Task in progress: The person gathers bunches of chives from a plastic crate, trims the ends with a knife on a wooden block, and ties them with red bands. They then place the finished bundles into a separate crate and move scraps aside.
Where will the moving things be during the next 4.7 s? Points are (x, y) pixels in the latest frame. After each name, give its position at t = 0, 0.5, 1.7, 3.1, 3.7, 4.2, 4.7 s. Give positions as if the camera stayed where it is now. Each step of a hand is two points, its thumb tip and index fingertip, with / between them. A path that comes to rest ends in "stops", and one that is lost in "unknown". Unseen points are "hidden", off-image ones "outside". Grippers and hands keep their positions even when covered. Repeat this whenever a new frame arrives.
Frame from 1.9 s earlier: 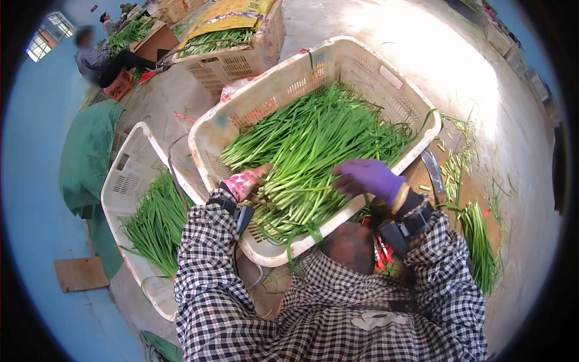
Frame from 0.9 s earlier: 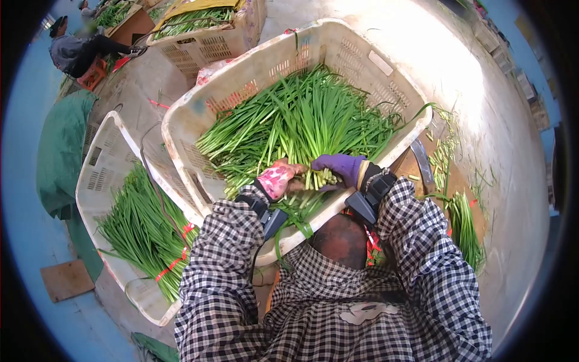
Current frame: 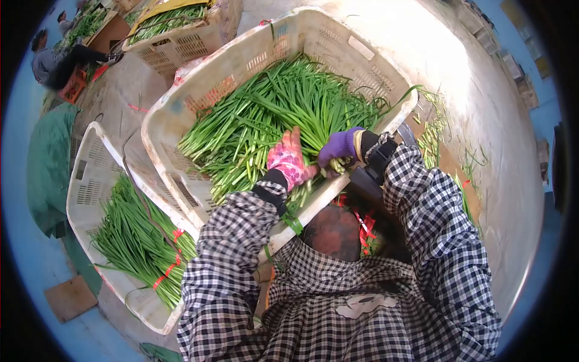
bunch of green chives: (326, 122) (354, 76) (402, 183) (320, 184) (327, 180) (382, 170) (476, 179)
knife with wooden handle: (409, 138) (409, 138) (447, 181) (423, 193) (417, 196) (443, 169) (464, 223)
left hand: (315, 166)/(293, 129) (305, 173)/(291, 141) (416, 198)/(418, 170) (376, 178)/(373, 171) (376, 182)/(373, 169) (405, 176)/(400, 154) (488, 144)/(479, 122)
right hand: (330, 173)/(329, 171) (430, 100)/(428, 94) (452, 167)/(447, 166) (419, 218)/(416, 217) (408, 220)/(408, 216) (430, 186)/(433, 185) (422, 262)/(414, 235)

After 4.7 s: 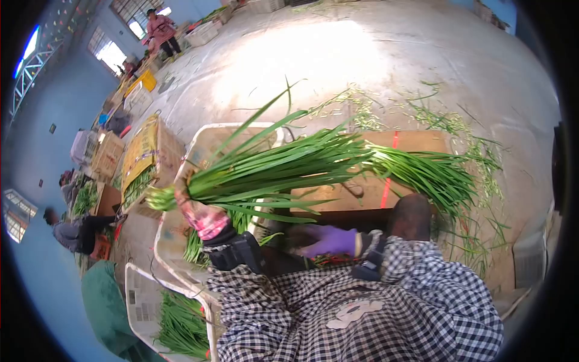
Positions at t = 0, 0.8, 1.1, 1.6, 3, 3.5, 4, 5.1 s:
bunch of green chives: (258, 174) (320, 154) (315, 130) (257, 152) (360, 239) (372, 221) (332, 206) (351, 217)
few loose chive stalks: hidden hidden hidden hidden (404, 222) (481, 264) hidden hidden
left hand: (190, 179)/(195, 169) (280, 191)/(296, 178) (272, 198)/(263, 192) (268, 177)/(260, 164) (344, 228)/(364, 230) (330, 189)/(335, 182) (294, 174)/(296, 179) (289, 184)/(306, 189)
right hand: (306, 248)/(296, 232) (305, 137)/(303, 123) (303, 146)/(294, 133) (262, 182)/(254, 144) (414, 230)/(404, 227) (492, 259)/(485, 274) (428, 279)/(428, 267) (423, 280)/(423, 248)

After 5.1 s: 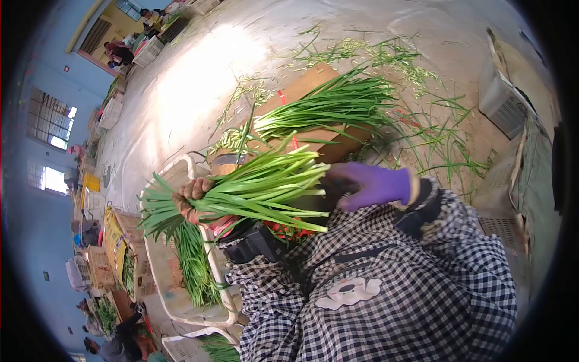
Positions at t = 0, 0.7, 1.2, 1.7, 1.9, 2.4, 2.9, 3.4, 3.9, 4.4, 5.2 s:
bunch of green chives: (240, 192) (223, 208) (226, 210) (218, 217) (226, 216) (225, 227) (208, 229) (261, 220) (263, 213) (287, 223) (295, 221)
left hand: (172, 197)/(183, 193) (191, 205)/(189, 205) (178, 213)/(185, 208) (190, 219)/(189, 216) (196, 204)/(194, 204) (163, 228)/(173, 234) (152, 242)/(160, 243) (286, 244)/(277, 236) (273, 237)/(261, 212) (301, 245)/(305, 227) (314, 240)/(308, 225)
right hand: (343, 206)/(329, 175) (350, 193)/(340, 186) (305, 199)/(300, 190) (409, 180)/(412, 168) (296, 204)/(298, 190) (308, 192)/(298, 177) (397, 175)/(397, 165) (279, 170)/(242, 185) (258, 225)/(245, 211) (326, 140)/(326, 136) (307, 170)/(313, 166)

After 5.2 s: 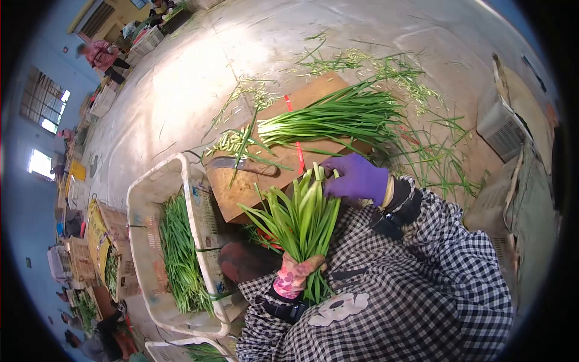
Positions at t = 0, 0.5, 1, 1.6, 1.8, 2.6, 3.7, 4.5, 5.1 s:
bunch of green chives: (303, 237) (314, 238) (327, 243) (329, 238) (326, 246) (326, 245) (311, 238) (313, 239) (304, 231)
left hand: (322, 257)/(316, 241) (329, 262)/(325, 244) (332, 260)/(330, 236) (336, 262)/(336, 241) (335, 260)/(331, 237) (335, 263)/(334, 241) (318, 266)/(325, 245) (325, 263)/(327, 243) (316, 255)/(320, 237)
right hand: (325, 187)/(330, 182) (387, 140)/(383, 120) (338, 200)/(331, 197) (361, 179)/(349, 162) (334, 202)/(331, 194) (336, 214)/(329, 199) (336, 230)/(313, 206) (327, 179)/(317, 179) (372, 215)/(352, 184)

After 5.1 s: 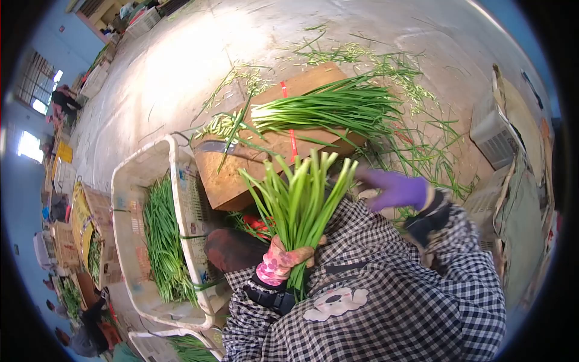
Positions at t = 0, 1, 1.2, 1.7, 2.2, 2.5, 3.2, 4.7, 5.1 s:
bunch of green chives: (299, 222) (257, 237) (254, 238) (263, 238) (251, 275) (233, 281) (101, 202) (191, 249) (217, 228)
left hand: (311, 247)/(315, 229) (290, 253)/(284, 239) (286, 251)/(279, 240) (298, 260)/(298, 247) (239, 245)/(228, 207) (215, 240)/(219, 220) (72, 232)/(56, 223) (221, 299)/(224, 292) (210, 313)/(205, 290)
right hand: (372, 208)/(351, 174) (272, 181)/(264, 161) (254, 218)/(246, 193) (260, 240)/(235, 224) (250, 271)/(222, 259) (251, 253)/(229, 240) (151, 258)/(142, 259) (212, 302)/(183, 310) (207, 245)/(187, 248)

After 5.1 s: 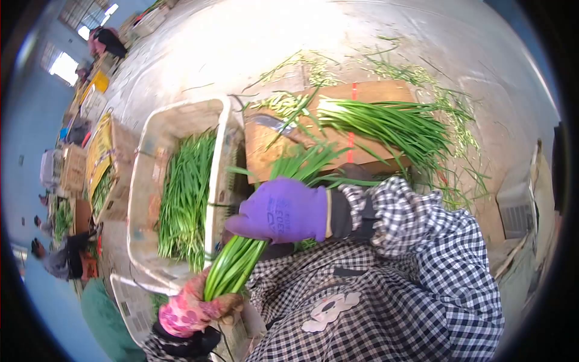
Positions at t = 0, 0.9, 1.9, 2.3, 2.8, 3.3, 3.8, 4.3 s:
bunch of green chives: (267, 213) (381, 117) (344, 123) stops
left hand: (235, 298)/(232, 271) (347, 113)/(345, 98) (189, 165)/(169, 165) (197, 231)/(174, 226) (195, 225)/(187, 228) (183, 223)/(187, 220) (185, 238)/(184, 233) (187, 243)/(185, 240)
right hand: (255, 229)/(232, 226) (361, 128)/(361, 118) (364, 112)/(359, 84) (348, 136)/(345, 107) (348, 157)/(344, 136) (338, 158)/(337, 147) (341, 156)/(339, 147) (342, 155)/(340, 146)

